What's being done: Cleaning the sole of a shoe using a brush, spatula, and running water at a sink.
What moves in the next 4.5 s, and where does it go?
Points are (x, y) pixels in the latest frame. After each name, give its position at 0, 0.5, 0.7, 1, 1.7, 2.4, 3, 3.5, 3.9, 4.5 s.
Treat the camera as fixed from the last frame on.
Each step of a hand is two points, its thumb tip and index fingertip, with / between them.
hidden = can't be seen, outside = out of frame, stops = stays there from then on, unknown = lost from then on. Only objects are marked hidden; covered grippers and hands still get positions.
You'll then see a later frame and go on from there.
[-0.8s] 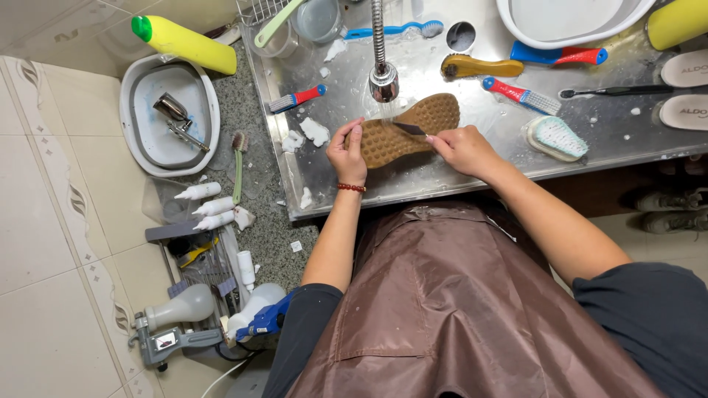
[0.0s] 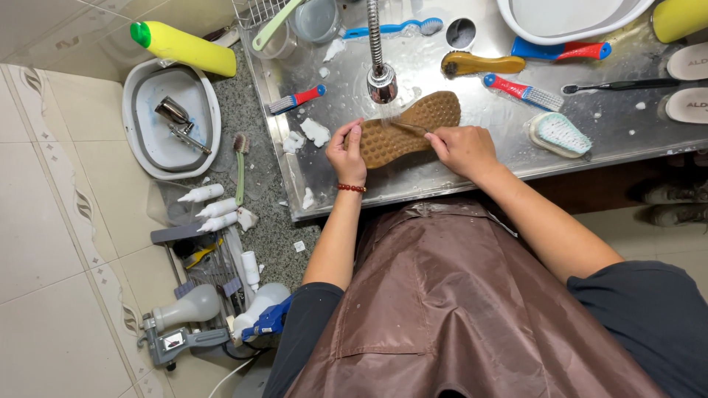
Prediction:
shoe with brown rubber sole: (406, 129) (405, 130) (404, 132) (405, 131) (404, 131) (405, 131) (406, 128) (408, 129) (409, 125) (427, 115)
small metal spatula: (417, 132) (418, 128) (418, 129) (419, 128) (418, 126) (418, 130) (413, 129) (414, 131) (419, 131) (512, 114)
left hand: (357, 127)/(359, 122) (358, 128)/(360, 122) (358, 128)/(360, 122) (358, 128)/(360, 122) (358, 129)/(359, 123) (361, 125)/(363, 119) (366, 123)/(367, 117) (367, 123)/(368, 117) (366, 115)/(369, 110) (373, 91)/(382, 90)
right hand: (428, 138)/(440, 145) (430, 137)/(439, 139) (430, 136)/(442, 142) (431, 134)/(442, 139) (429, 133)/(443, 138) (429, 137)/(445, 145) (432, 147)/(427, 134) (432, 147)/(430, 141) (439, 149)/(435, 140) (531, 129)/(545, 109)

